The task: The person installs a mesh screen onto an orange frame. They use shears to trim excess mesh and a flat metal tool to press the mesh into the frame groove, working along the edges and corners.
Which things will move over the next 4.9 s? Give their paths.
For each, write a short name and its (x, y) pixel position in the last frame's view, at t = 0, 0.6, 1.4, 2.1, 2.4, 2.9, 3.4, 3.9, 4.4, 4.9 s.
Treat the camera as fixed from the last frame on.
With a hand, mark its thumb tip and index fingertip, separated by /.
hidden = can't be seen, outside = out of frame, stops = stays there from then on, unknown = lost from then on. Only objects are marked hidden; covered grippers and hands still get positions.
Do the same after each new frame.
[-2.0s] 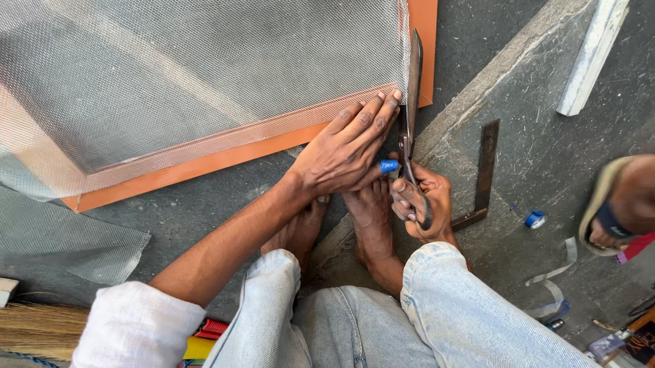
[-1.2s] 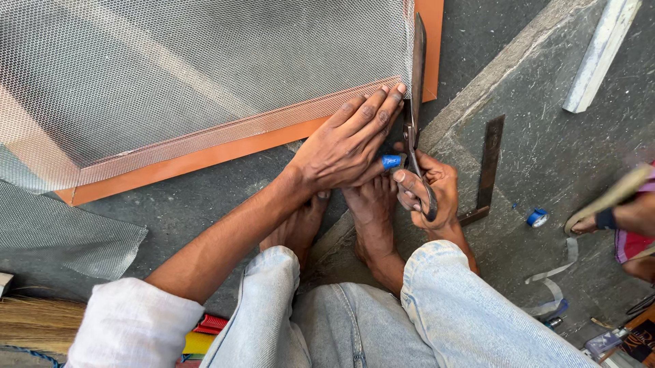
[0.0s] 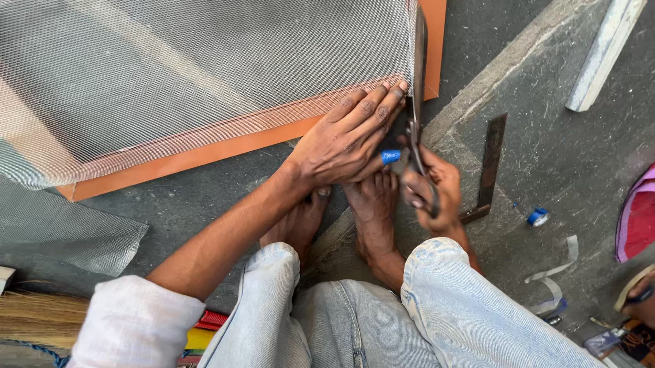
large metal shears: (416, 121) (529, 141) (498, 73) (482, 75) (480, 74) (476, 77) (473, 78) (474, 79) stops
left hand: (394, 157)/(395, 104) (409, 136)/(423, 105) (419, 122)/(434, 93) (422, 125)/(429, 81) (427, 127)/(430, 80) (426, 126)/(423, 79) (419, 127)/(420, 80) (419, 130)/(420, 82) (418, 129)/(422, 80) (414, 132)/(419, 80)
right hand: (407, 174)/(398, 140) (558, 181)/(535, 142) (555, 98)/(508, 73) (537, 99)/(485, 79) (544, 96)/(487, 78) (533, 100)/(485, 78) (526, 99)/(481, 80) (522, 102)/(477, 81) (539, 99)/(479, 80) (530, 104)/(481, 83)

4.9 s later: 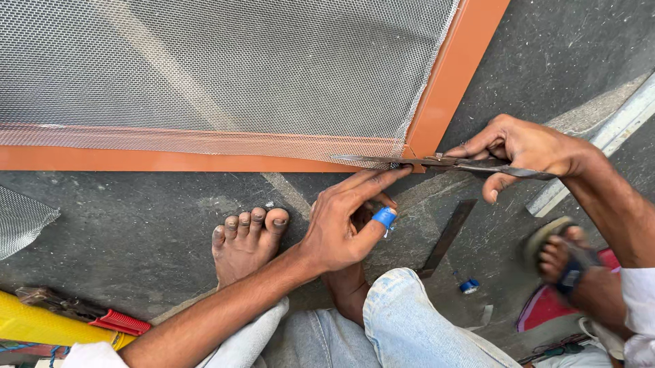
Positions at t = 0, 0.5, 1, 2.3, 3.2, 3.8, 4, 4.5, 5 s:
large metal shears: (446, 162) (445, 160) (445, 163) (434, 163) (443, 165) (507, 188) (531, 183) (550, 74) (629, 3)
left hand: (386, 218)/(404, 169) (384, 217)/(404, 166) (382, 218)/(402, 170) (375, 219)/(397, 173) (371, 218)/(402, 177) (405, 196)/(424, 160) (410, 178)/(424, 134) (363, 175)/(377, 162) (370, 170)/(372, 135)
right hand: (484, 201)/(449, 162) (485, 198)/(447, 159) (488, 206)/(447, 164) (470, 199)/(438, 164) (478, 221)/(448, 163) (545, 238)/(503, 198) (564, 237)/(510, 191) (558, 153)/(565, 74) (552, 111)/(604, 68)

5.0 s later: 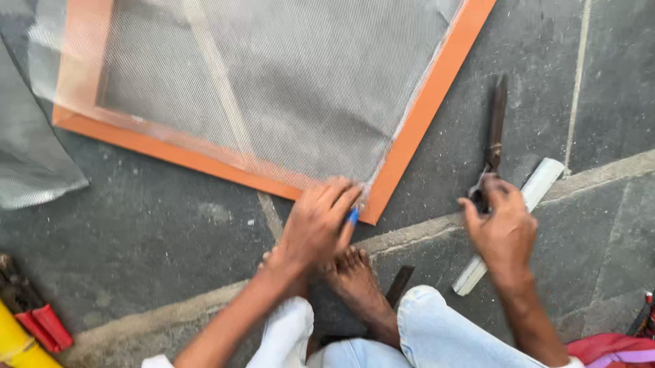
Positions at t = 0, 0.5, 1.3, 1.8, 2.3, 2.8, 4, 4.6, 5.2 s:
large metal shears: (494, 148) (492, 144) (492, 144) (492, 144) (492, 144) (492, 144) (492, 144) (487, 146) (441, 254)
left hand: (348, 217)/(355, 190) (341, 205)/(359, 186) (340, 202)/(359, 184) (340, 203)/(356, 186) (340, 207)/(358, 187) (333, 226)/(342, 216) (339, 228)/(358, 213) (342, 233)/(358, 216) (347, 240)/(364, 218)
right hand: (463, 201)/(487, 179) (363, 207)/(372, 198) (365, 195)/(371, 185) (352, 220)/(359, 202) (369, 220)/(369, 208) (367, 200)/(355, 184) (392, 188)/(383, 178) (466, 194)/(492, 165) (490, 291)/(443, 254)

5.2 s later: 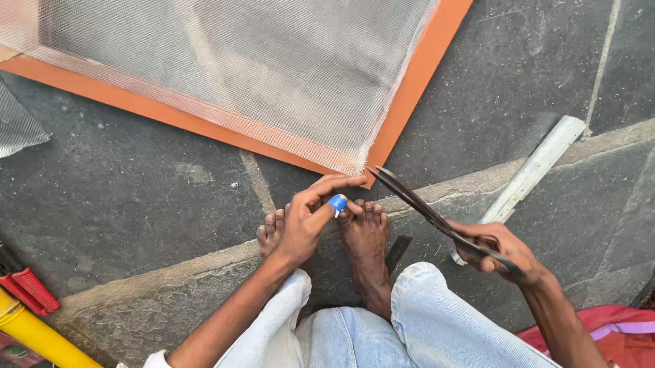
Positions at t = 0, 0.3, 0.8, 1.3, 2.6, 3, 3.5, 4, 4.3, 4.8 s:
large metal shears: (442, 223) (414, 203) (391, 188) (387, 188) (382, 187) (382, 187) (491, 213) (502, 147) stops
left hand: (341, 203)/(360, 180) (340, 205)/(361, 183) (340, 205)/(358, 183) (338, 208)/(357, 185) (331, 214)/(352, 184) (330, 219)/(353, 192) (246, 209)/(244, 191) (324, 186)/(328, 148) (322, 181)/(333, 148) (328, 174)/(335, 155)
right hand: (491, 263)/(444, 224) (461, 236)/(416, 198) (438, 220)/(396, 188) (424, 220)/(393, 192) (422, 218)/(384, 190) (427, 215)/(386, 189) (518, 256)/(483, 215) (462, 194)/(484, 162) (374, 163)/(384, 136) (359, 173)/(359, 164)

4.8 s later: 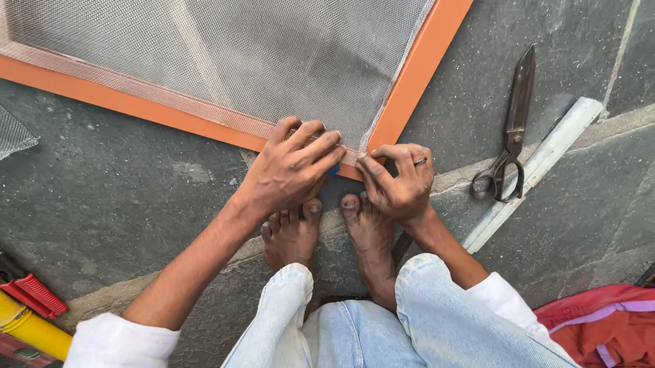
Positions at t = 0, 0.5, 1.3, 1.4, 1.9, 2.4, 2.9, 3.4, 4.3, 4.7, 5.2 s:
left hand: (331, 168)/(339, 148) (333, 164)/(342, 146) (334, 164)/(344, 145) (332, 167)/(344, 144) (336, 198)/(337, 176) (304, 180)/(311, 145) (329, 160)/(326, 138) (337, 136)/(320, 140) (353, 128)/(328, 134) (350, 130)/(330, 128) (345, 132)/(328, 135)
right hand: (364, 165)/(365, 156) (368, 164)/(373, 153) (365, 158)/(368, 152) (366, 158)/(368, 151) (364, 150)/(362, 132) (335, 171)/(341, 152) (350, 157)/(351, 143) (357, 155)/(357, 141) (379, 151)/(378, 134) (375, 129)/(372, 115) (374, 127)/(389, 122)

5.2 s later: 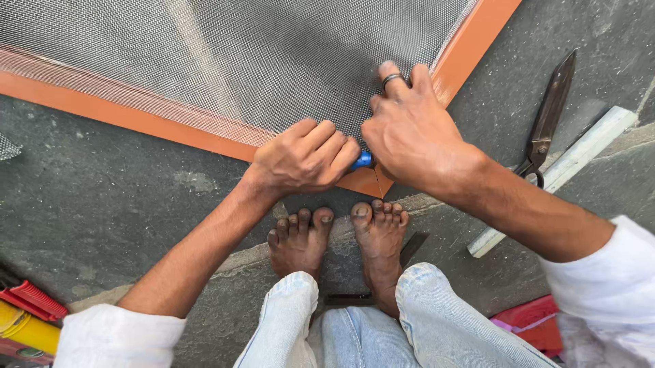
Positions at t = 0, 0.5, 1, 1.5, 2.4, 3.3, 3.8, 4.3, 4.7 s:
L-shaped metal try square: (412, 248) (412, 248) (412, 248) (412, 248) (442, 273) (406, 326) outside outside outside
left hand: (353, 147)/(334, 150) (367, 159)/(333, 149) (360, 156)/(332, 147) (350, 155)/(338, 137) (379, 186)/(374, 160) (296, 77)/(327, 76) (240, 68)/(217, 37) (265, 82)/(245, 58) (261, 83)/(240, 61)
right hand: (382, 141)/(398, 137) (395, 156)/(384, 141) (387, 166)/(373, 145) (357, 212)/(358, 199) (360, 207)/(370, 190) outside/(473, 191) unknown

